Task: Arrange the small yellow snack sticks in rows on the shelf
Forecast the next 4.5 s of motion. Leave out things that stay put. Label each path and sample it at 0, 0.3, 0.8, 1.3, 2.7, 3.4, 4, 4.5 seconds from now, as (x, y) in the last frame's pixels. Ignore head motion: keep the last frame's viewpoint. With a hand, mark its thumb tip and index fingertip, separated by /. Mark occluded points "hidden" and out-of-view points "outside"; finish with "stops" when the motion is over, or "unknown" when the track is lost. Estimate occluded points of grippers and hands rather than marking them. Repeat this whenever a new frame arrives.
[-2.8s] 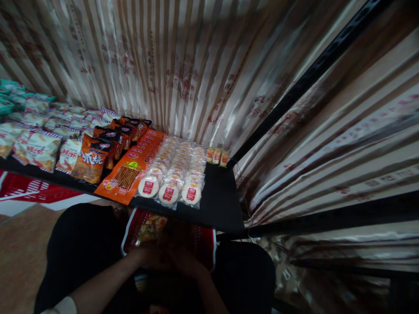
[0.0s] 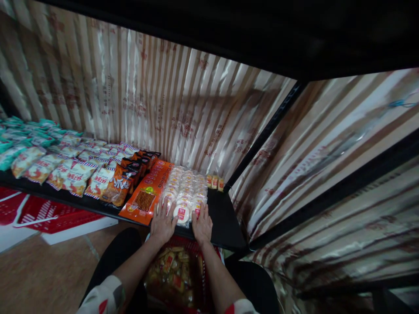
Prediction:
left hand: (176, 217)/(175, 203) (176, 217)/(175, 203) (176, 217)/(175, 202) (175, 217)/(176, 203) (162, 186)/(164, 182) (169, 198)/(173, 192) (180, 219)/(184, 211) (177, 215)/(183, 207)

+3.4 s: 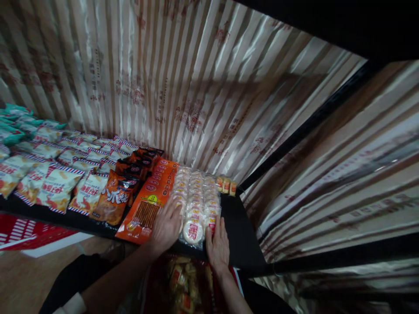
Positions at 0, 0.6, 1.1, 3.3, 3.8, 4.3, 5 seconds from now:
left hand: (179, 217)/(182, 207) (192, 242)/(197, 230) (189, 237)/(195, 225) unknown

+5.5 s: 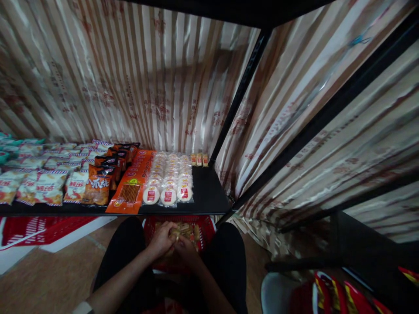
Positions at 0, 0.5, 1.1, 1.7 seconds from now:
small yellow wrapped snack stick: (175, 233) (181, 235) (184, 223) (194, 204)
left hand: (173, 236)/(177, 231) (177, 229)/(182, 222) (181, 213)/(184, 205) (192, 198)/(193, 197)
right hand: (172, 240)/(172, 244) (182, 234)/(180, 239) (184, 229)/(183, 225) (194, 209)/(193, 202)

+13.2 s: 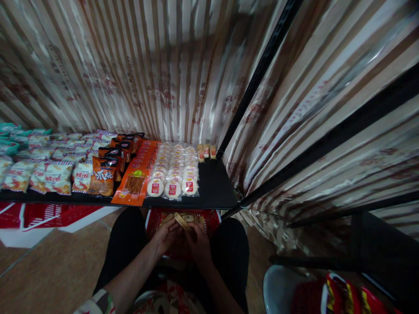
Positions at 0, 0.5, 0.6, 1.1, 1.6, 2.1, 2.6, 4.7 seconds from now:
small yellow wrapped snack stick: (181, 222) (183, 221) (183, 221) (185, 221) (189, 222) (195, 220) (200, 218) (212, 185)
left hand: (175, 220)/(177, 219) (173, 215)/(177, 219) (174, 213)/(179, 218) (176, 218)/(178, 217) (183, 227)/(182, 220) (191, 231)/(188, 221) (197, 226)/(193, 221) (213, 187)/(215, 188)
right hand: (188, 232)/(187, 227) (189, 233)/(186, 228) (189, 234)/(186, 228) (195, 231)/(190, 227) (199, 229)/(196, 223) (202, 224)/(200, 219) (205, 221)/(207, 215) (211, 191)/(214, 184)

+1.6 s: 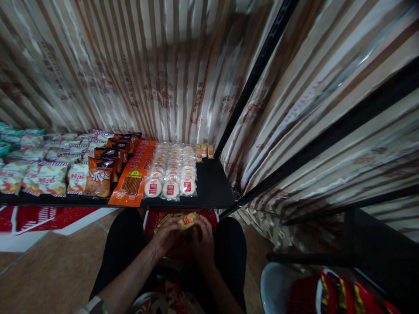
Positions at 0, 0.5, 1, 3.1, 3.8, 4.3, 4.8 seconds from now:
small yellow wrapped snack stick: (187, 222) (193, 220) (198, 218) (210, 184) (211, 175) (211, 168) (212, 164)
left hand: (181, 227)/(180, 220) (189, 230)/(186, 221) (196, 226)/(191, 221) (211, 187)/(213, 188) (212, 179)/(214, 177) (212, 175)/(214, 173) unknown
right hand: (197, 228)/(194, 222) (200, 223)/(198, 219) (203, 220)/(205, 214) (209, 190)/(212, 183) (210, 181)/(213, 174) (212, 175)/(213, 168) (213, 170)/(215, 163)

